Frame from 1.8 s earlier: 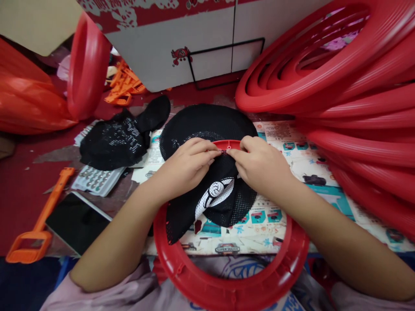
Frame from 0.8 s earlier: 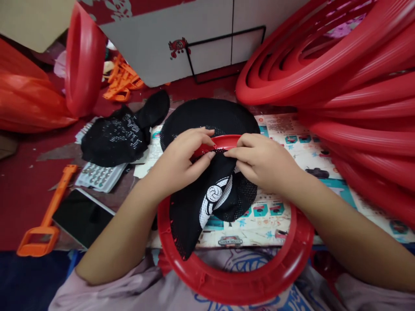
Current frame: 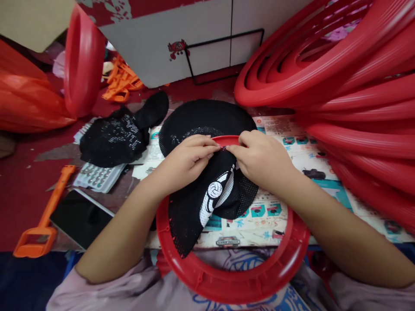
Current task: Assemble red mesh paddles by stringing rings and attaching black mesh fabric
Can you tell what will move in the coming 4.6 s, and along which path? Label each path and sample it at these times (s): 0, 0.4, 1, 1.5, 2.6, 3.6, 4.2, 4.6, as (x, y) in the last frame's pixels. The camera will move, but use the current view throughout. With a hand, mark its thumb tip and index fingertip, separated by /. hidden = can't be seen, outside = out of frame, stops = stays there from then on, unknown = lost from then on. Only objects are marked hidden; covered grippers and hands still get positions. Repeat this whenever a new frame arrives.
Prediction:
black mesh with Throw Ball logo: (205, 197) (204, 198) (201, 203) (202, 202) (202, 212) (203, 212) (201, 214) (208, 220)
left hand: (210, 155)/(223, 152) (204, 152)/(217, 139) (214, 153)/(215, 154) (213, 147)/(213, 151) (202, 160)/(205, 147) (215, 149)/(214, 152) (212, 160)/(213, 142) (205, 157)/(205, 144)
right hand: (235, 151)/(232, 153) (240, 164)/(241, 170) (234, 155)/(228, 155) (235, 153)/(229, 152) (237, 159)/(227, 158) (235, 153)/(227, 154) (240, 174)/(241, 181) (238, 161)/(223, 159)

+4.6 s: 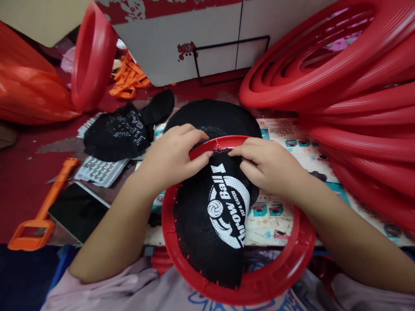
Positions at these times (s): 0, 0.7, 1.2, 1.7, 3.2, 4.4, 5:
red plastic ring with pegs: (239, 221) (239, 222) (239, 220) (240, 221) (240, 220) (247, 211) (248, 210)
black mesh with Throw Ball logo: (211, 216) (213, 217) (213, 215) (213, 216) (215, 215) (231, 213) (230, 218)
left hand: (211, 154)/(210, 141) (224, 148)/(219, 155) (223, 145)/(218, 152) (221, 148)/(217, 154) (223, 157)/(235, 150) (212, 153)/(209, 137) (206, 140)/(211, 139)
right hand: (243, 159)/(228, 157) (242, 156)/(232, 153) (240, 153)/(232, 151) (241, 157)/(232, 154) (250, 148)/(240, 148) (251, 167)/(255, 172) unknown

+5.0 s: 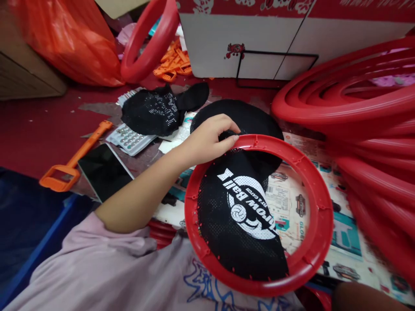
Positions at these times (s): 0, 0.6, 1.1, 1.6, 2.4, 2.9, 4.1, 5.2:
red plastic ring with pegs: (259, 214) (259, 216) (254, 217) (256, 218) (249, 220) (247, 221) (245, 225) (244, 221)
black mesh with Throw Ball logo: (239, 216) (239, 216) (239, 216) (253, 217) (244, 218) (243, 219) (240, 221) (238, 219)
left hand: (236, 137)/(240, 137) (235, 148)/(238, 149) (234, 146)/(238, 148) (245, 153)/(244, 153) (242, 151)/(237, 155) (240, 149)/(236, 154) (247, 155)/(245, 156) (238, 155)/(241, 142)

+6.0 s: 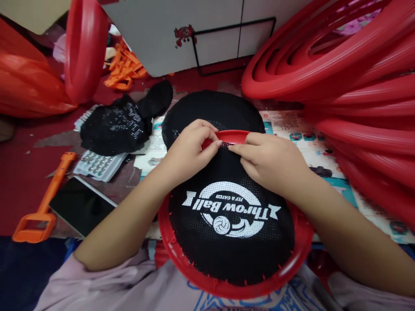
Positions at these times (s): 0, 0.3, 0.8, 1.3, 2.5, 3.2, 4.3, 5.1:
red plastic ring with pegs: (235, 215) (236, 215) (237, 213) (240, 215) (236, 219) (244, 203) (247, 209) (247, 209)
black mesh with Throw Ball logo: (230, 214) (230, 213) (232, 212) (234, 213) (234, 214) (242, 205) (247, 209) (246, 209)
left hand: (219, 142)/(216, 148) (219, 141)/(216, 147) (218, 138)/(215, 146) (225, 153)/(236, 141) (221, 156)/(234, 144) (210, 147)/(211, 138) (219, 140)/(218, 145) (216, 142)/(221, 135)
right hand: (243, 153)/(232, 152) (242, 152)/(233, 150) (244, 148)/(236, 148) (254, 145)/(246, 141) (248, 143)/(242, 145) (256, 165)/(253, 169) (247, 147)/(237, 150) (251, 147)/(235, 143)

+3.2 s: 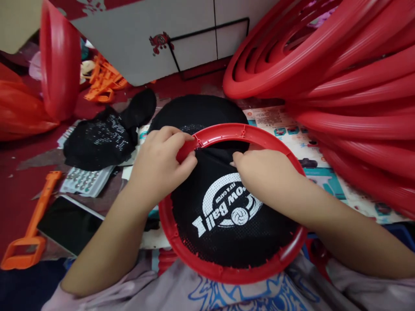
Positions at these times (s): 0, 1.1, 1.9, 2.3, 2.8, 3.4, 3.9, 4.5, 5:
red plastic ring with pegs: (233, 204) (236, 210) (236, 209) (231, 211) (231, 215) (230, 215) stops
black mesh with Throw Ball logo: (232, 206) (236, 209) (235, 209) (231, 209) (231, 215) stops
left hand: (195, 152)/(196, 143) (204, 144)/(203, 149) (201, 147)/(205, 139) (215, 149)/(223, 146) (208, 148)/(208, 154) (207, 145)/(207, 150) (209, 147)/(214, 145) (212, 152)/(217, 147) (214, 153)/(217, 148)
right hand: (243, 165)/(241, 169) (230, 148)/(223, 152) (235, 149)/(220, 146) (230, 146)/(210, 139) (227, 148)/(216, 148) (231, 147)/(224, 148) (239, 143)/(226, 129) (239, 142)/(228, 132) (237, 140)/(225, 133)

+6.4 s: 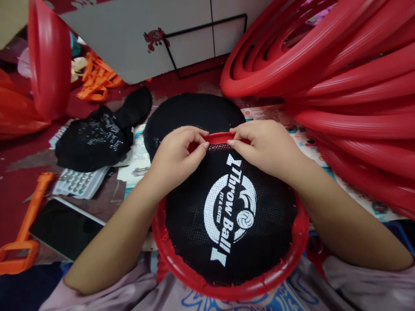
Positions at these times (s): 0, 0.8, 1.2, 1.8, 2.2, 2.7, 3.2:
black mesh with Throw Ball logo: (231, 213) (230, 213) (229, 212) (222, 212) stops
left hand: (205, 144)/(206, 150) (206, 144)/(206, 149) (205, 144)/(205, 149) (211, 160)/(215, 142) (217, 164)/(222, 142) (218, 165)/(221, 145) (217, 166)/(218, 145)
right hand: (233, 141)/(239, 152) (230, 137)/(230, 145) (230, 139)/(229, 145) (232, 146)/(230, 151) (233, 136)/(234, 145) (236, 138)/(236, 146) (244, 149)/(243, 153)

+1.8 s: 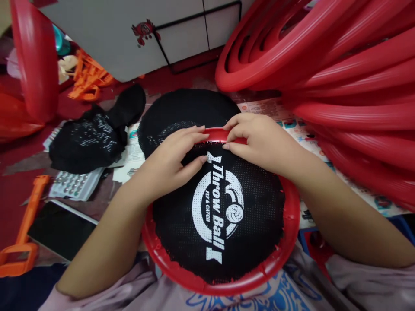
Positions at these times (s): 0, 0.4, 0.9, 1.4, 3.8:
left hand: (205, 158)/(209, 139) (212, 162)/(217, 139) stops
right hand: (227, 142)/(225, 148) (229, 132)/(229, 141) (231, 134)/(231, 142) (239, 145)/(240, 149) unknown

